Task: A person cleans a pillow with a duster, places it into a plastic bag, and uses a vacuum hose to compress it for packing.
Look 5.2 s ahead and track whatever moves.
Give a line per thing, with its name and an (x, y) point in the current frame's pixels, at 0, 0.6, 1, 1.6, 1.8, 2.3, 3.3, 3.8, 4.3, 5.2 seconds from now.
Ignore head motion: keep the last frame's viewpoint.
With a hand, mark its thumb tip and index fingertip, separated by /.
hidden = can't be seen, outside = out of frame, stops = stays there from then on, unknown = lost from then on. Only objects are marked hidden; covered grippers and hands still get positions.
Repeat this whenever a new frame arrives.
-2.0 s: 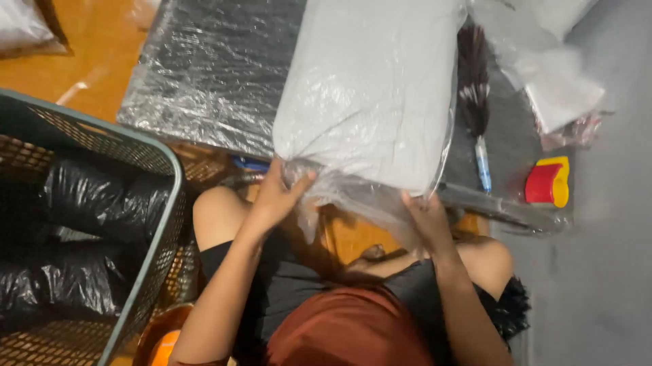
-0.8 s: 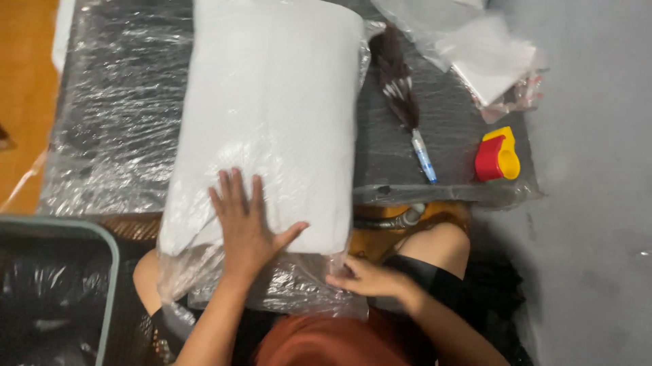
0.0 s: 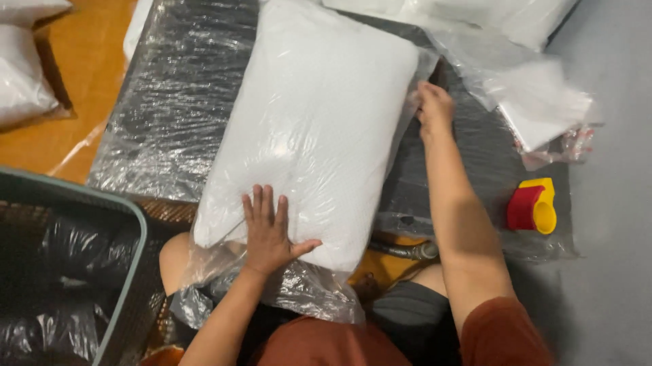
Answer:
white pillow in clear plastic bag: (311, 132) (299, 137) (301, 131) (302, 140) (289, 152) (302, 142) (303, 148) (293, 139) (305, 130) (280, 161)
brown feather duster with blue handle: (441, 135) (441, 134) (449, 100) (309, 94) (361, 73) (328, 151) (421, 140) (417, 141) (240, 219) (375, 83)
left hand: (322, 242)/(286, 194) (318, 243)/(279, 196) (316, 244)/(279, 204) (315, 245)/(277, 207) (313, 251)/(271, 206) (195, 237)/(185, 222) (312, 253)/(288, 217) (343, 269)/(343, 240) (331, 270)/(343, 247) (318, 295)/(310, 265)
right hand: (423, 83)/(424, 84) (451, 184)/(469, 186) (440, 189)/(455, 173) (391, 152)/(392, 126) (400, 125)/(409, 98) (381, 240)/(380, 211) (412, 207)/(412, 203) (414, 222)/(420, 210) (328, 222)/(320, 195) (415, 165)/(427, 138)

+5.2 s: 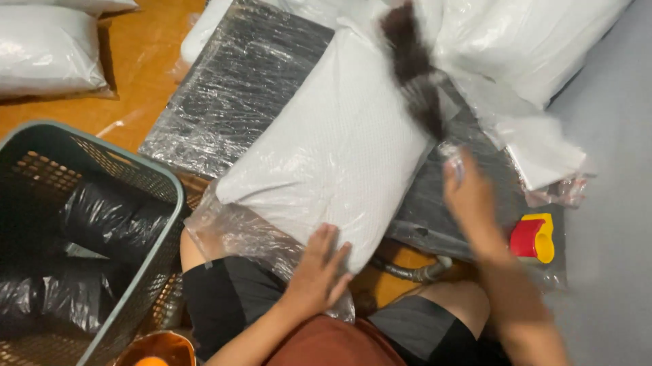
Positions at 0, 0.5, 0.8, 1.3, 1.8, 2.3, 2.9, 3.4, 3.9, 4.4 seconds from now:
white pillow in clear plastic bag: (336, 147) (344, 138) (340, 140) (342, 143) (344, 146) (348, 151) (385, 122) (371, 143) (356, 147) (355, 144)
brown feather duster with blue handle: (423, 97) (316, 200) (340, 172) (301, 237) (329, 195) (479, 173) (490, 171) (490, 171) (470, 163) (447, 132)
left hand: (350, 274)/(349, 241) (221, 223)/(206, 216) (227, 230)/(235, 227) (199, 246)/(198, 249) (234, 195)/(207, 178) (275, 193)/(228, 164) (304, 198)/(293, 191) (217, 200)/(251, 200) (217, 218)/(222, 217) (262, 243)/(266, 239)
right hand: (450, 169)/(462, 148) (374, 264)/(376, 237) (375, 257)/(381, 232) (371, 278)/(371, 253) (396, 235)/(398, 214) (447, 208)/(473, 200) (359, 227)/(385, 200) (322, 224)/(328, 194) (471, 209)/(488, 210) (455, 208)/(473, 190)

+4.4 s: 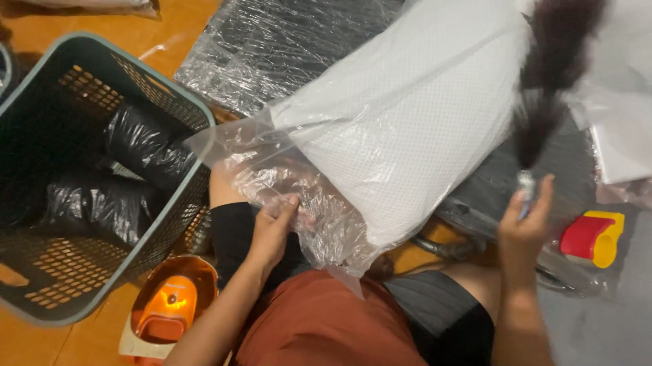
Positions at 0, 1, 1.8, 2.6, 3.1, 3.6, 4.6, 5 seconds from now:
white pillow in clear plastic bag: (413, 107) (435, 109) (412, 114) (432, 106) (412, 114) (455, 107) (430, 103) (424, 101)
brown feather duster with blue handle: (538, 107) (380, 161) (539, 63) (360, 204) (444, 158) (421, 160) (433, 144) (578, 112)
left hand: (295, 203)/(300, 199) (271, 197)/(273, 197) (404, 229)/(391, 175) (262, 172)/(242, 160) (234, 167)/(234, 166) (344, 127)/(339, 107) (367, 86)/(357, 58) (410, 167)/(399, 107)
right hand: (518, 198)/(548, 180) (445, 238)/(450, 223) (572, 129)/(577, 114) (427, 261)/(429, 233) (430, 262)/(437, 235) (434, 243)/(444, 231) (466, 209)/(472, 207) (551, 186)/(563, 177)

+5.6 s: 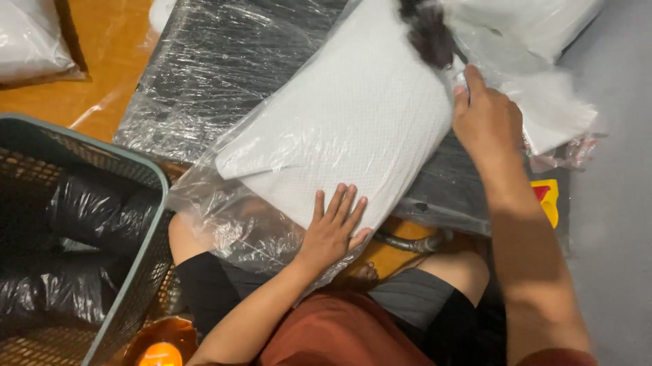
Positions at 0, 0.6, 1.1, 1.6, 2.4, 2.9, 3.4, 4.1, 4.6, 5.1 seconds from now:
white pillow in clear plastic bag: (346, 122) (350, 128) (351, 132) (344, 130) (339, 131) (350, 135) (348, 128) (340, 124) (346, 125) (320, 130)
brown feather duster with blue handle: (433, 36) (480, 74) (445, 126) (289, 260) (370, 180) (293, 280) (428, 124) (486, 113) (475, 135) (475, 135)
left hand: (371, 229)/(368, 198) (367, 235)/(364, 203) (242, 223)/(194, 217) (212, 245)/(218, 251) (231, 255)/(241, 245) (252, 283)/(257, 290) (256, 270)/(260, 277) (219, 253)/(219, 248) (266, 170)/(230, 139) (171, 154)/(125, 123)
right hand: (450, 101)/(457, 81) (494, 126)/(499, 113) (450, 208)/(465, 186) (359, 302)/(351, 275) (382, 283)/(391, 256) (371, 301)/(374, 282) (453, 195)/(465, 186) (494, 159)/(507, 158) (370, 224)/(353, 211) (303, 283)/(301, 279)

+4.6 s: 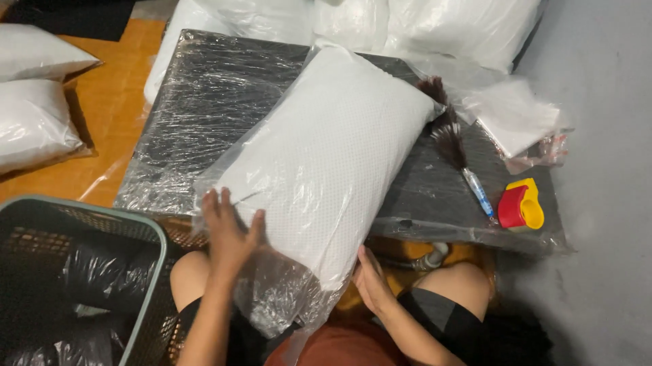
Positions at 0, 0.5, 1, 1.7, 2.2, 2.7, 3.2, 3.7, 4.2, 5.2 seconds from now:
white pillow in clear plastic bag: (326, 163) (300, 171) (300, 172) (319, 180) (320, 180) (309, 179) (303, 178) (300, 179) (311, 176) (296, 180)
left hand: (259, 213)/(225, 190) (171, 211)/(134, 191) (256, 236)/(218, 193) (406, 217)/(397, 179) (410, 225)/(409, 200) (409, 224)/(407, 198) (408, 223)/(407, 197) (408, 224)/(406, 198) (407, 224)/(406, 200) (385, 233)/(384, 192)
right hand: (363, 250)/(348, 240) (297, 313)/(295, 310) (420, 227)/(413, 229) (415, 210)/(409, 209) (417, 200)/(414, 203) (418, 202)/(416, 202) (413, 206)/(409, 206) (413, 216)/(409, 218) (427, 210)/(419, 213) (411, 216)/(408, 215)

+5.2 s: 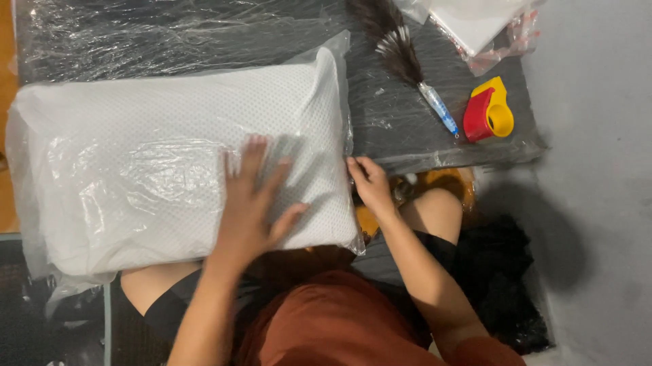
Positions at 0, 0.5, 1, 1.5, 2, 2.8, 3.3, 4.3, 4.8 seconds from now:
white pillow in clear plastic bag: (183, 166) (185, 167) (218, 144) (230, 130) (247, 127) (234, 142) (250, 136) (200, 119) (228, 101)
brown feather duster with blue handle: (403, 58) (393, 54) (359, 76) (227, 157) (218, 151) (357, 126) (432, 83) (423, 95) (440, 88)
left hand: (299, 204)/(282, 158) (56, 252)/(43, 235) (133, 254)/(134, 250) (154, 259)/(160, 235) (168, 256)/(154, 245) (168, 287)/(109, 273) (201, 273)/(171, 248) (99, 194)/(82, 192) (131, 232)/(136, 239)
right hand: (349, 161)/(347, 159) (411, 119)/(434, 97) (402, 149)/(402, 127) (313, 249)/(301, 210) (268, 262)/(267, 223) (394, 229)/(398, 209) (411, 143)/(427, 101) (357, 125)/(376, 79) (431, 136)/(452, 117)

